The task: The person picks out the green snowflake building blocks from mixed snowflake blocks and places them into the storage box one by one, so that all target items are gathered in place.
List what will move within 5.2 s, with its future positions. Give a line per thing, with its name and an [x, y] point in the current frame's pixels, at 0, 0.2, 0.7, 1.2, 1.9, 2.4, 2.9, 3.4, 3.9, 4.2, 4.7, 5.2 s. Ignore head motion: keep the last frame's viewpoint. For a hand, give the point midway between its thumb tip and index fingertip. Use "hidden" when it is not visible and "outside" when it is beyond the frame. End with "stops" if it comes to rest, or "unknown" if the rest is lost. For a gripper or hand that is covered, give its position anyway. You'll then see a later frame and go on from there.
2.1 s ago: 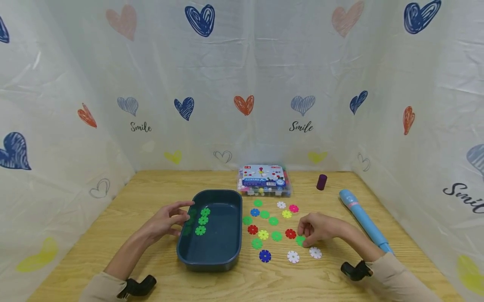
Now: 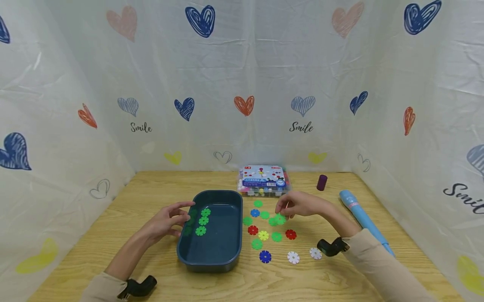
green snowflake block: [281, 219] [272, 217] [256, 212] [243, 213] [220, 215] [207, 219] [202, 229] [199, 235] [199, 240] stops
right hand: [278, 216] [270, 213] [253, 209] [240, 210] [215, 211] [202, 216] [197, 226] [196, 231] [196, 235] [197, 232] [216, 213] [255, 210]

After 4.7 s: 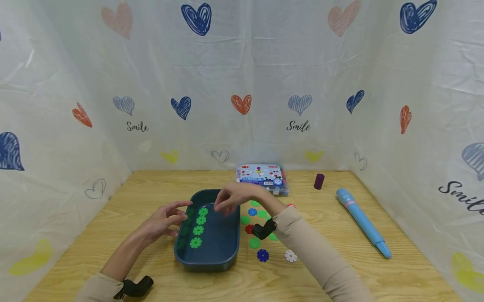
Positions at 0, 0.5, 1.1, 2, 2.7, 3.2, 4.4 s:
right hand: [213, 212] [253, 210] [277, 222] [278, 235] [273, 239] [274, 239] [268, 239]

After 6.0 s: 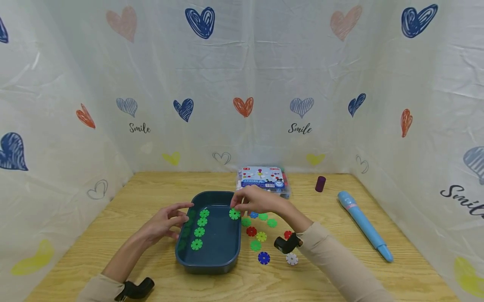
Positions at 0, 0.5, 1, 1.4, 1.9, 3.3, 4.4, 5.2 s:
green snowflake block: [234, 214] [213, 220] [200, 230] [196, 236] [194, 242] [193, 257] stops
right hand: [231, 212] [209, 217] [194, 227] [189, 233] [188, 238] [190, 242] [249, 212] [272, 221]

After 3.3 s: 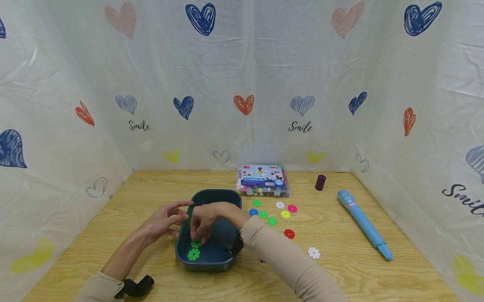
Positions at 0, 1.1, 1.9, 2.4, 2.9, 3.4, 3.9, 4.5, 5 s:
right hand: [190, 241] [250, 211] [272, 220] [273, 224] [271, 225] [272, 225] [274, 223] [273, 220] [270, 211]

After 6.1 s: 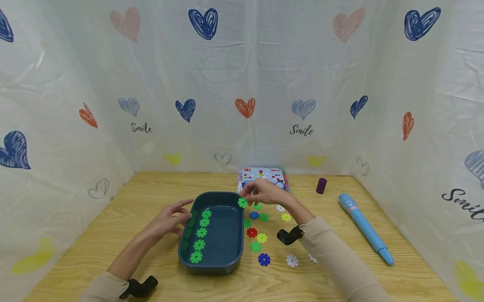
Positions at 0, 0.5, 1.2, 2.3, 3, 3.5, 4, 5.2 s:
green snowflake block: [243, 202] [226, 204] [221, 208] [218, 211] [221, 213] stops
right hand: [241, 200] [223, 201] [218, 206] [215, 208] [220, 200] [243, 198] [266, 210] [263, 220]

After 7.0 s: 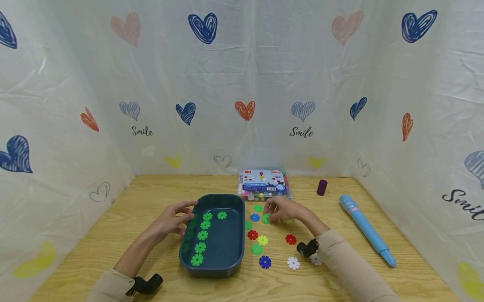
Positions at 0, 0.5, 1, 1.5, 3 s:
green snowflake block: [267, 219] [267, 213] [267, 204] [260, 200] [226, 208]
right hand: [265, 219] [266, 211] [264, 202] [257, 197] [222, 205]

